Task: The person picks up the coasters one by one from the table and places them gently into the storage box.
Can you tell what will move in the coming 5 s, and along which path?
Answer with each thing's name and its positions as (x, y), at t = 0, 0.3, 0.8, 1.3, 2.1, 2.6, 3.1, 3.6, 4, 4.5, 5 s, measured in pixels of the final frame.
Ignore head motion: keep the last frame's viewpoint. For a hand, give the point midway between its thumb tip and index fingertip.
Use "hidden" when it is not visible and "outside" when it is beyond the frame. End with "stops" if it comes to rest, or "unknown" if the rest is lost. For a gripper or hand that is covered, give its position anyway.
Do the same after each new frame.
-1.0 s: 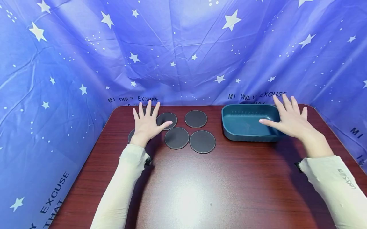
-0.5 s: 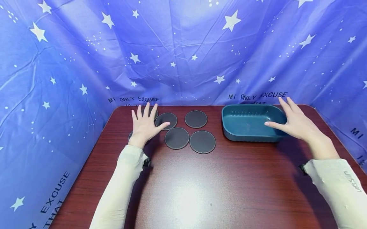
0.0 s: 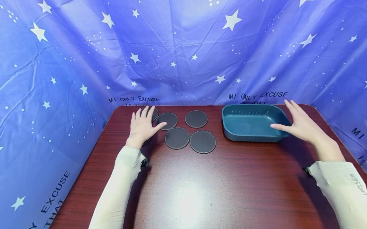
left hand: (161, 114) (158, 116) (151, 119) (145, 123) (138, 132) (137, 136) (139, 137) (140, 134) (138, 131) stops
right hand: (283, 112) (285, 114) (287, 117) (286, 121) stops

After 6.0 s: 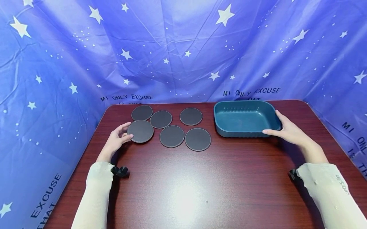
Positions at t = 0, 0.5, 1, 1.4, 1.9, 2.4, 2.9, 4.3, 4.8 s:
round black coaster: (140, 131) (144, 131) (150, 130) (153, 129) (161, 125) (170, 123) (179, 120) (212, 113) (224, 115)
left hand: (133, 130) (137, 129) (142, 129) (146, 127) (152, 123) (162, 121) (173, 117) (206, 108) (220, 110)

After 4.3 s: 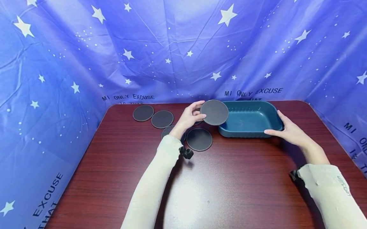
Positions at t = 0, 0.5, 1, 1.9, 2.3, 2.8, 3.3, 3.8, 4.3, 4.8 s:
round black coaster: (214, 113) (226, 115) (233, 119) (237, 121) stops
left hand: (208, 108) (222, 111) (229, 111) (236, 113) (237, 112) (234, 109) (224, 106) (205, 103) (183, 103) (170, 108)

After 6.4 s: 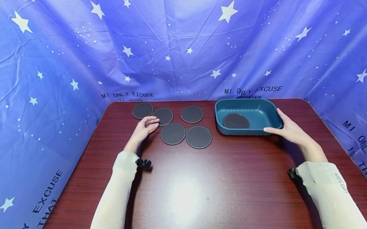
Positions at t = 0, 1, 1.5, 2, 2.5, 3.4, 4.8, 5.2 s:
round black coaster: (173, 134) (173, 134) (173, 134) (173, 133) (174, 134) (180, 131) (179, 129) (177, 128)
left hand: (159, 121) (163, 128) (167, 133) (168, 134) (170, 134) (172, 132) (174, 128) (170, 126)

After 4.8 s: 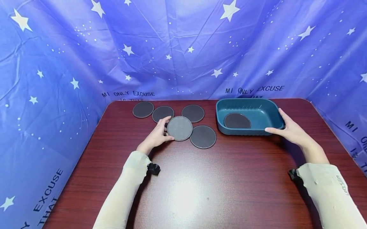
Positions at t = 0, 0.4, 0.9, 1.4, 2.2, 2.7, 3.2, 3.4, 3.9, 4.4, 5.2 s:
round black coaster: (179, 128) (177, 128) (177, 127) (176, 127) (178, 125) (182, 122) (187, 120) (190, 119) (201, 117) (207, 116) (218, 113)
left hand: (174, 127) (171, 126) (170, 126) (169, 126) (170, 123) (173, 121) (179, 119) (182, 118) (192, 116) (199, 114) (210, 111)

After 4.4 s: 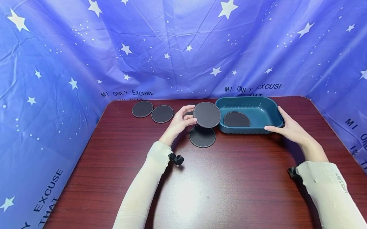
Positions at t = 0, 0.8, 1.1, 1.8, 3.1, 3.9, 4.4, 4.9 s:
round black coaster: (206, 114) (217, 112) (221, 112) (227, 114) (232, 119) stops
left hand: (198, 113) (209, 110) (213, 109) (221, 110) (217, 112) (200, 107) (186, 102) (169, 98)

